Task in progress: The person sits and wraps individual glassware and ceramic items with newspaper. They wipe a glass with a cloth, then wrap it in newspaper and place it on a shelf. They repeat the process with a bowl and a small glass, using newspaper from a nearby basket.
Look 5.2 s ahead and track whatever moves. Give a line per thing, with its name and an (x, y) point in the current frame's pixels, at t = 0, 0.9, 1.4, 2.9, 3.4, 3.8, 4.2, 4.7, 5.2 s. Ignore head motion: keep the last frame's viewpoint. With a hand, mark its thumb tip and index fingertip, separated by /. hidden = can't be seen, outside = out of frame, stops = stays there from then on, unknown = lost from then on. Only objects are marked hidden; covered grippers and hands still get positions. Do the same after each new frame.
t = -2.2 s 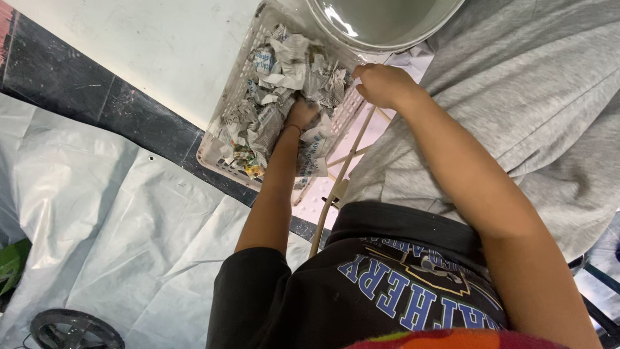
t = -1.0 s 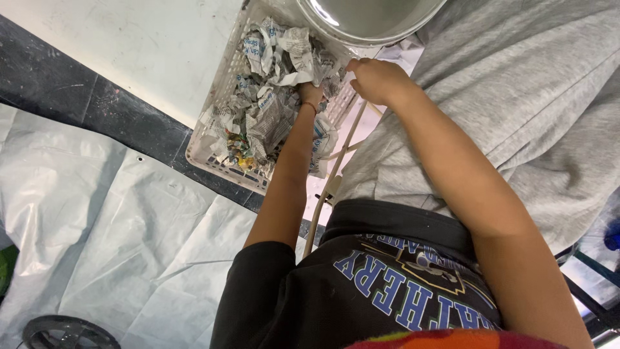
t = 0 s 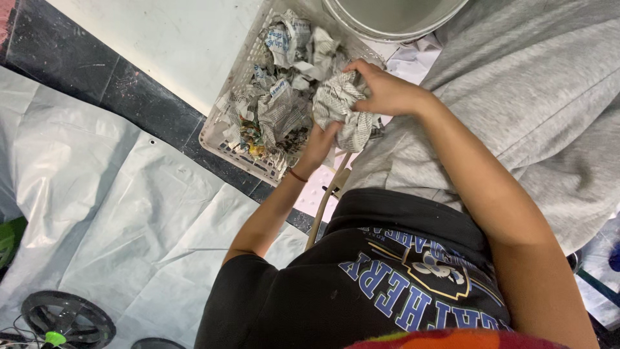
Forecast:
green rectangular divided ceramic dish: hidden hidden hidden hidden (271, 91) (275, 102) (293, 100) (449, 108) outside
crumpled newspaper piece: (344, 110) (334, 102) (322, 94) (291, 86) (305, 83) (312, 77) (306, 62) hidden hidden
left hand: (336, 124)/(338, 117) (313, 115)/(322, 97) (295, 100)/(274, 98) (270, 92)/(282, 89) (270, 96)/(274, 87) (263, 95)/(268, 87) (277, 94)/(284, 84) (415, 119)/(425, 104) outside
right hand: (350, 109)/(341, 66) (344, 84)/(337, 59) (343, 84)/(350, 56) (338, 73)/(345, 71) (351, 92)/(351, 84) (318, 88)/(318, 76) (337, 105)/(323, 86) (499, 120)/(492, 112) outside

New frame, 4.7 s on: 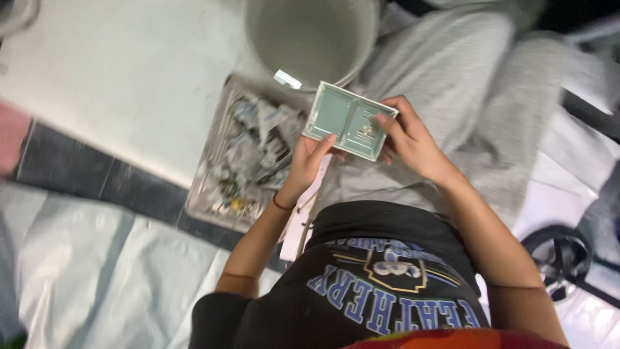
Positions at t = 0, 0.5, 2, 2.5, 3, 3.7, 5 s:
green rectangular divided ceramic dish: (350, 121) (599, 95) hidden hidden hidden hidden hidden
newspaper sheet with blue panel: hidden hidden hidden hidden hidden (259, 145) (186, 180)
left hand: (331, 136)/(338, 124) (546, 124)/(565, 81) unknown
right hand: (380, 119)/(376, 115) (610, 128)/(605, 115) outside (517, 24)/outside (307, 121)/(295, 111) (284, 156)/(279, 147) (267, 167)/(261, 146)

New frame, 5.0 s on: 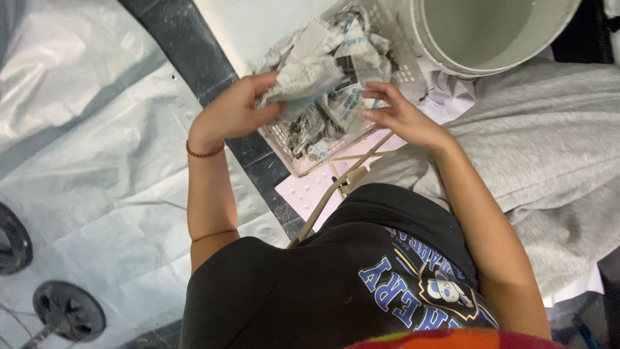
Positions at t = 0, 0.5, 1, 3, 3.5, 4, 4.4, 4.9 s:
newspaper sheet with blue panel: (305, 73) (597, 129) outside hidden hidden outside outside outside
left hand: (284, 110)/(299, 88) (527, 110)/(532, 71) outside unknown
right hand: (373, 116)/(375, 89) outside outside unknown

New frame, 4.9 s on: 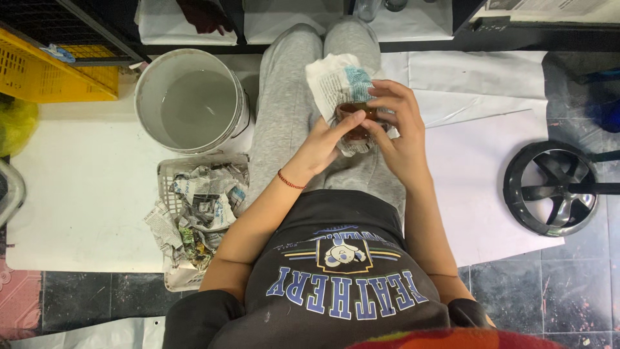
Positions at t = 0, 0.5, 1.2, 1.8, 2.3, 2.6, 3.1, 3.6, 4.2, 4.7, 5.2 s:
newspaper sheet with blue panel: (341, 89) (354, 85) (364, 80) (362, 83) (362, 84) (360, 83) (355, 90) (361, 102) (370, 109) (368, 113) (358, 109)
small brown glossy cup: (356, 120) (345, 131) (354, 113) (350, 122) (342, 128) (343, 125) (353, 115) hidden hidden hidden hidden
left hand: (356, 115)/(364, 105) (341, 114)/(351, 111) (346, 117)/(345, 102) (338, 113)/(348, 109) (321, 104)/(336, 100) (322, 102)/(337, 100) (351, 123)/(353, 115) (360, 143)/(349, 107) (353, 134)/(354, 113) (352, 139)/(360, 124) (367, 142)/(357, 116)
right hand: (363, 122)/(370, 104) (337, 156)/(350, 119) (352, 134)/(365, 109) (351, 140)/(361, 124) (341, 146)/(355, 117) (343, 141)/(358, 118) (351, 142)/(368, 117) (358, 148)/(364, 128) (379, 137)/(394, 132) (368, 145)/(375, 132) (374, 144)/(380, 137)

